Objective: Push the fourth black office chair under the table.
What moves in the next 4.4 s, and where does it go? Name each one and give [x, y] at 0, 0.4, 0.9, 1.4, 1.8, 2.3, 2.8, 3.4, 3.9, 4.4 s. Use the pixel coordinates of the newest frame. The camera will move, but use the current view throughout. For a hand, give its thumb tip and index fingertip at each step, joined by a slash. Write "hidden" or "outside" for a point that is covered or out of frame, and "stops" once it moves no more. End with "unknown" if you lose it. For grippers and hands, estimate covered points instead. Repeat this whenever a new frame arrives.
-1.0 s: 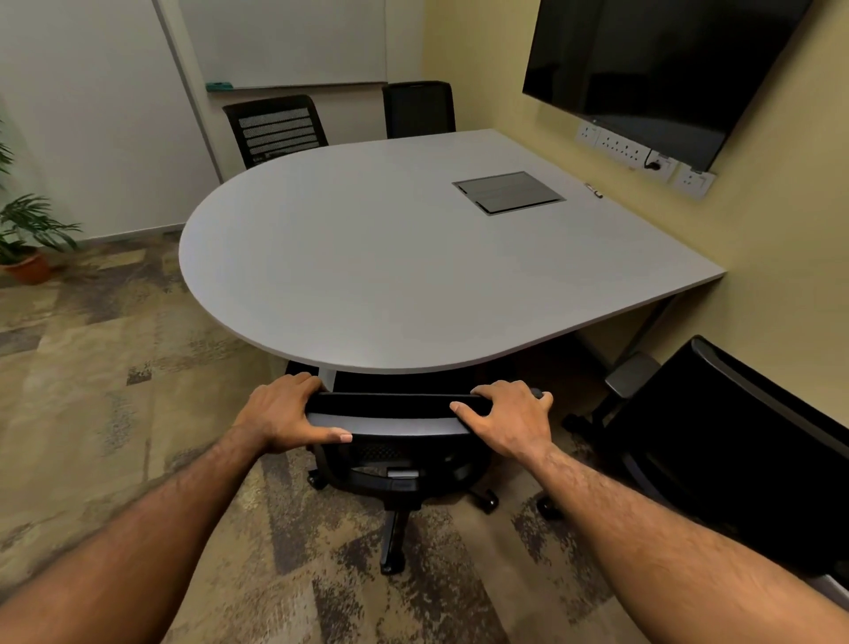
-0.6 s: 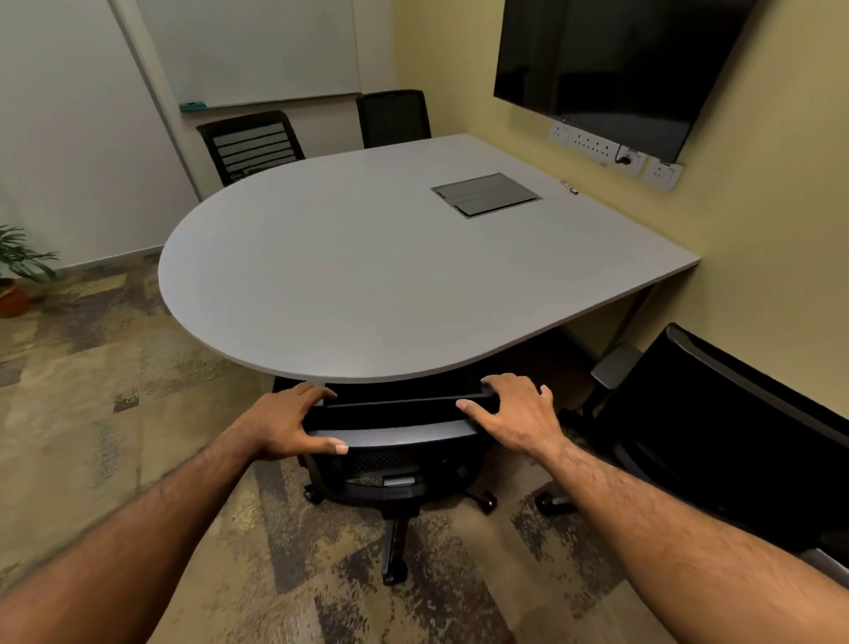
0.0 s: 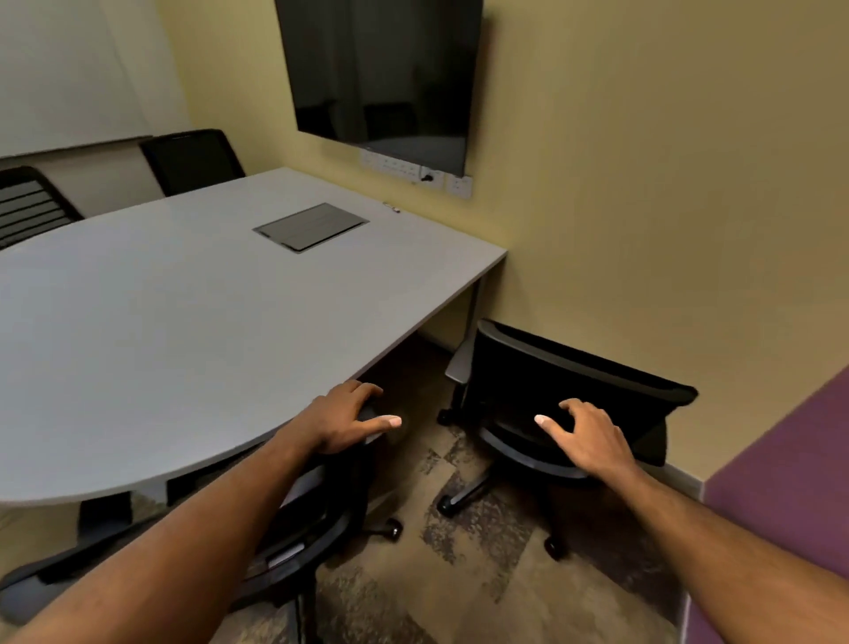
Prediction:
black office chair: [557, 398] [554, 405] [549, 409] [543, 407] [552, 413] [547, 414] [522, 403] [497, 374] [486, 356] [477, 334]
left hand: [400, 418]/[379, 390] [547, 351]/[508, 329] [558, 357]/[529, 329] [537, 355]/[511, 332] [551, 365]/[515, 347] [568, 379]/[519, 364] [562, 369]/[512, 357] [545, 334]/[489, 331] [535, 307]/[480, 317] [526, 285]/[473, 296]
right hand: [537, 415]/[561, 406] [646, 382]/[671, 370] [635, 371]/[653, 379] [607, 368]/[623, 375] [632, 372]/[635, 371] [641, 370]/[638, 371] [614, 341]/[609, 344] [575, 296]/[573, 302] [542, 275]/[544, 281] [522, 257]/[521, 263]

